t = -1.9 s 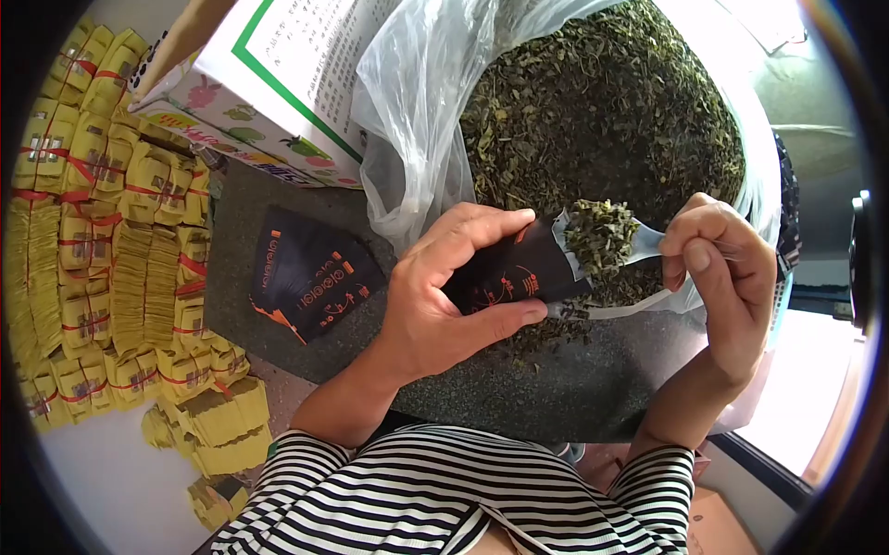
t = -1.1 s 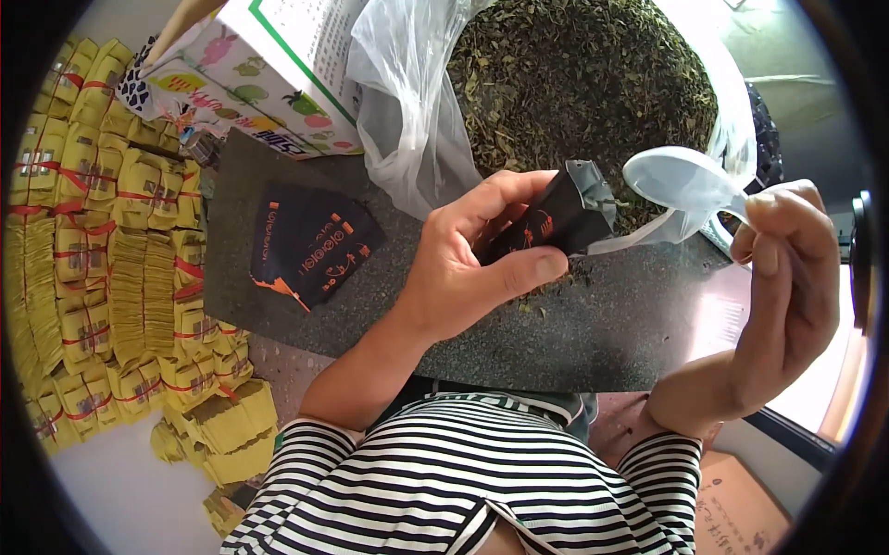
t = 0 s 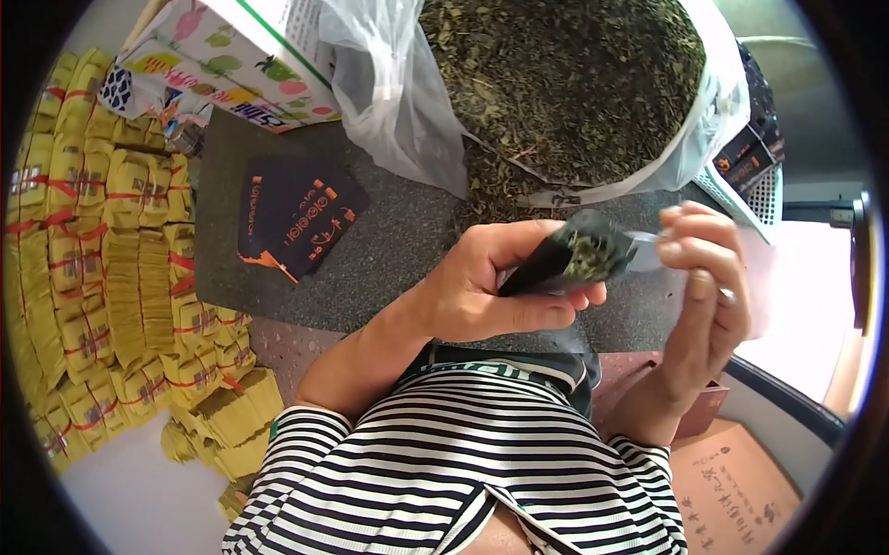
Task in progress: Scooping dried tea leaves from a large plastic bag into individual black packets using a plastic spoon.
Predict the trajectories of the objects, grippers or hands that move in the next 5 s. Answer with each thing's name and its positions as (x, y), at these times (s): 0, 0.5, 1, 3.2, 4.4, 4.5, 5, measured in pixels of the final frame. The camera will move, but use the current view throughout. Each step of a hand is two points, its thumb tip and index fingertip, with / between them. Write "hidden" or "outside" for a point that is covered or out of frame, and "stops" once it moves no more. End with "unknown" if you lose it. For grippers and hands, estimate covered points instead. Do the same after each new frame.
clear plastic spoon: (647, 253) (666, 307) (780, 285) (676, 422) (578, 288) (571, 315) (639, 311)
black tea packet with orange print: (569, 258) (569, 282) (776, 197) hidden hidden hidden hidden
black tea packet with orange print: hidden hidden hidden (310, 206) (513, 258) (514, 250) (517, 288)
left hand: (565, 330)/(602, 247) (573, 310)/(607, 271) (581, 288)/(607, 223) (320, 232)/(308, 207) (533, 288)/(505, 273) (531, 280)/(501, 267) (491, 274)/(493, 266)
right hand: (696, 265)/(667, 246) (612, 308)/(625, 277) (808, 230)/(805, 213) (745, 509)/(766, 509) (524, 300)/(525, 275) (557, 275)/(545, 272) (759, 320)/(677, 318)

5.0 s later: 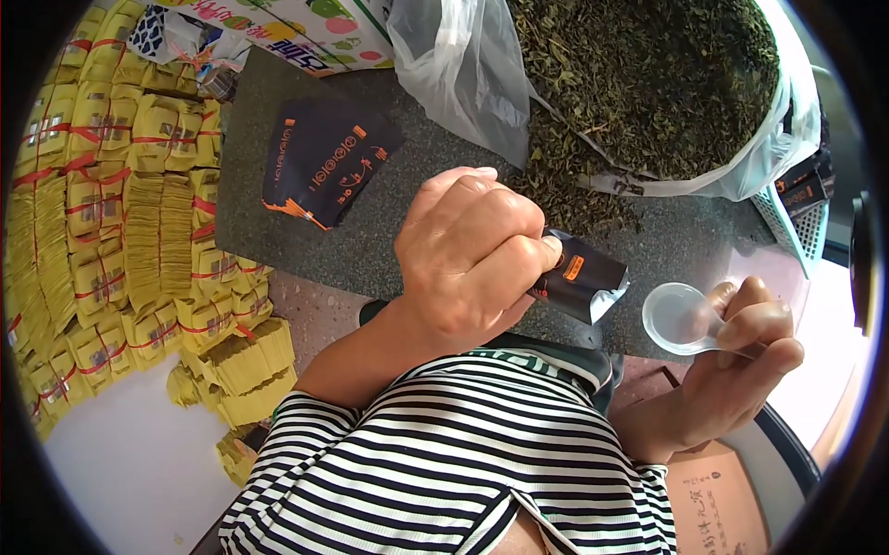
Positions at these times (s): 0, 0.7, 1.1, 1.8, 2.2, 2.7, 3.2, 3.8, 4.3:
clear plastic spoon: (694, 325) (639, 316) (628, 309) (629, 287) (637, 285) (692, 278) (696, 152) (652, 73) (729, 108)
black tea packet with orange print: (572, 276) (590, 298) (574, 294) (559, 284) (554, 268) (556, 251) (537, 206) (556, 159) (605, 124)
left hand: (545, 256)/(552, 247) (563, 276)/(570, 265) (594, 333)/(599, 228) (582, 351)/(592, 243) (579, 326)/(594, 228) (583, 318)/(602, 193) (568, 274)/(570, 151) (588, 211)/(581, 105) (633, 171)/(620, 73)
right hand: (804, 362)/(728, 341) (694, 281)/(652, 311) (648, 324)/(640, 294) (662, 271)/(640, 275) (647, 283)/(652, 274) (756, 311)/(734, 272) (723, 132)/(719, 147) (688, 46)/(672, 61) (766, 74)/(740, 88)

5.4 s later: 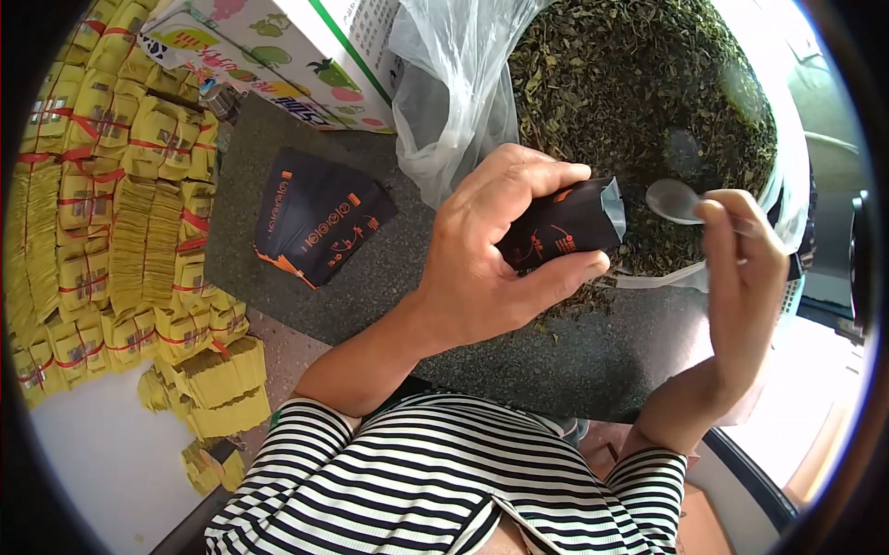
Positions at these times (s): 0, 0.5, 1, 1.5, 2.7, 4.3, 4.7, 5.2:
clear plastic spoon: (683, 205) (630, 164) (687, 201) (642, 245) (663, 282) (699, 297) (663, 318) (704, 293)
black tea packet with orange print: (560, 226) (545, 223) (545, 223) (566, 243) (562, 288) (568, 303) (568, 304) (544, 302)
left hand: (583, 258)/(577, 174) (576, 260)/(564, 171) (574, 255)/(565, 169) (582, 275)/(584, 190) (598, 343)/(614, 240) (585, 363)/(611, 200) (588, 360)/(615, 207) (563, 384)/(627, 201)
right hand: (704, 202)/(699, 209) (652, 151)/(633, 153) (734, 183)/(703, 180) (672, 227)/(654, 233) (686, 332)/(694, 299) (736, 320)/(737, 298) (686, 399)/(698, 348) (743, 378)/(744, 315)

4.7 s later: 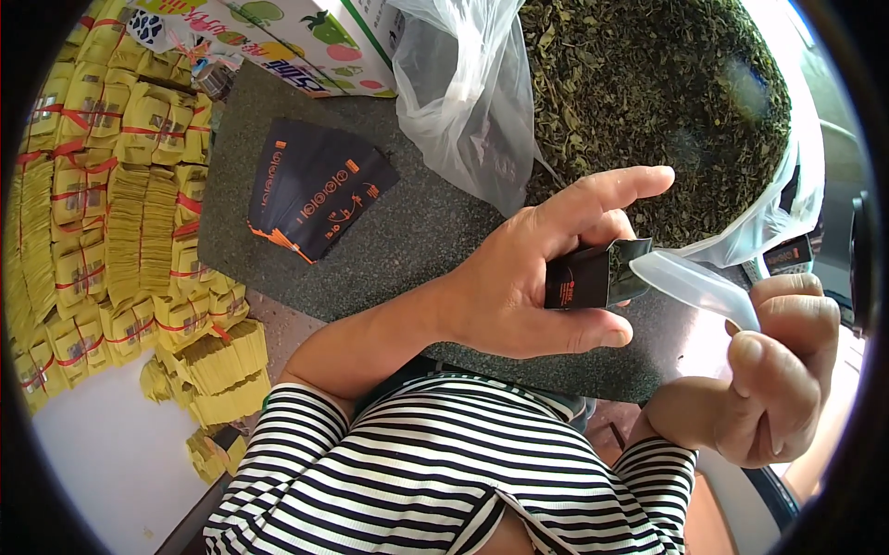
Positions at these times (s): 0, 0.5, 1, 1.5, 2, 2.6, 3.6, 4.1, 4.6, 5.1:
clear plastic spoon: (706, 293) (741, 269) (696, 324) (740, 327) (659, 365) (637, 382) hidden hidden (701, 353) (694, 378)
black tea packet with orange print: (593, 276) (572, 272) (588, 287) (598, 323) (583, 353) (572, 370) (774, 233) hidden hidden hidden
left hand: (613, 339)/(643, 173) (593, 365)/(660, 166) (613, 335)/(658, 146) (607, 389)/(679, 178) (570, 396)/(664, 259) (554, 407)/(661, 275) (583, 402)/(668, 295) (590, 364)/(624, 336) (352, 233)/(330, 197) (348, 215)/(327, 177)
right hand: (726, 384)/(743, 326) (778, 363)/(779, 296) (729, 385)/(737, 349) (770, 355)/(764, 315) (619, 356)/(627, 343) (613, 377)/(621, 370) (793, 253)/(791, 250) (823, 349)/(817, 330) (776, 313)/(756, 309) (769, 344)/(748, 340)

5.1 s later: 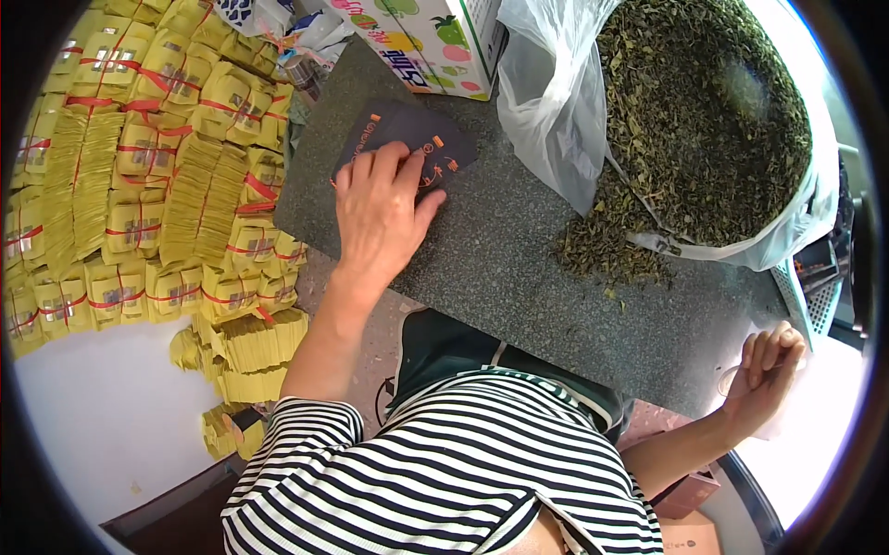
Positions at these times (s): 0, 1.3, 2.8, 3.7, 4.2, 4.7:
clear plastic spoon: (731, 380) hidden hidden (640, 379) (652, 354) (661, 350)
black tea packet with orange print: (428, 161) (422, 156) (429, 155) (558, 238) (613, 325) (623, 304)
left hand: (433, 198)/(420, 161) (427, 182)/(409, 142) (421, 186)/(416, 144) (517, 257)/(523, 241) (611, 335)/(631, 319) (630, 327)/(626, 311)
right hand: (798, 346)/(780, 341) (783, 373)/(761, 370) (776, 330)/(755, 326) (636, 346)/(649, 308) (599, 344)/(608, 327) (597, 343)/(610, 331)

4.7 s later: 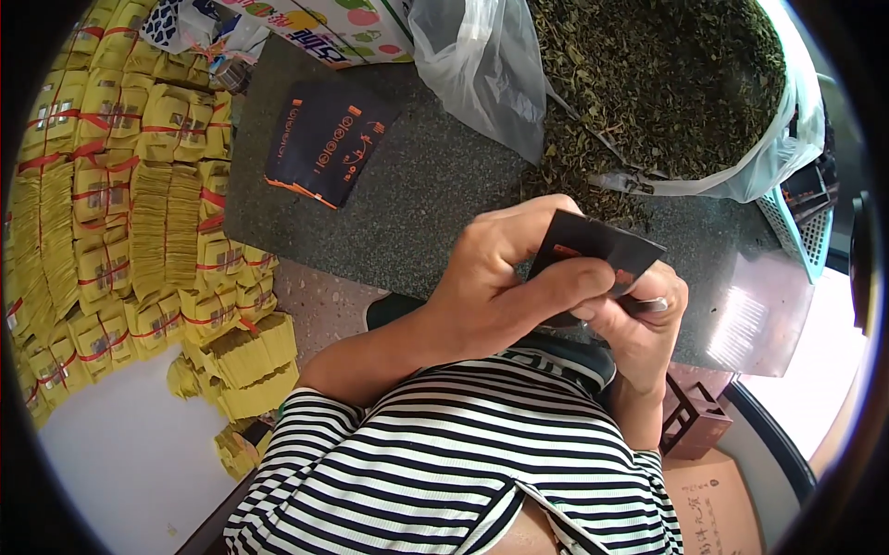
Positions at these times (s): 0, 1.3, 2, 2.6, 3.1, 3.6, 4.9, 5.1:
clear plastic spoon: (646, 305) (688, 299) (625, 290) (625, 278) (646, 255) (690, 250) (705, 75) (745, 114)
black tea packet with orange print: (590, 259) (565, 287) (581, 282) (558, 265) (548, 239) (560, 227) (596, 137) (609, 127)
left hand: (603, 285)/(596, 267) (591, 313)/(570, 245) (599, 321)/(629, 220) (588, 323)/(601, 214) (590, 310)/(591, 194) (614, 295)/(619, 174) (641, 192)/(624, 95) (650, 181)/(634, 86)
right hand: (570, 306)/(582, 290) (786, 292)/(720, 310) (690, 252)/(626, 286) (664, 269)/(630, 274) (709, 264)/(670, 268) (775, 281)/(728, 266) (744, 79)/(722, 82) (794, 118)/(764, 124)

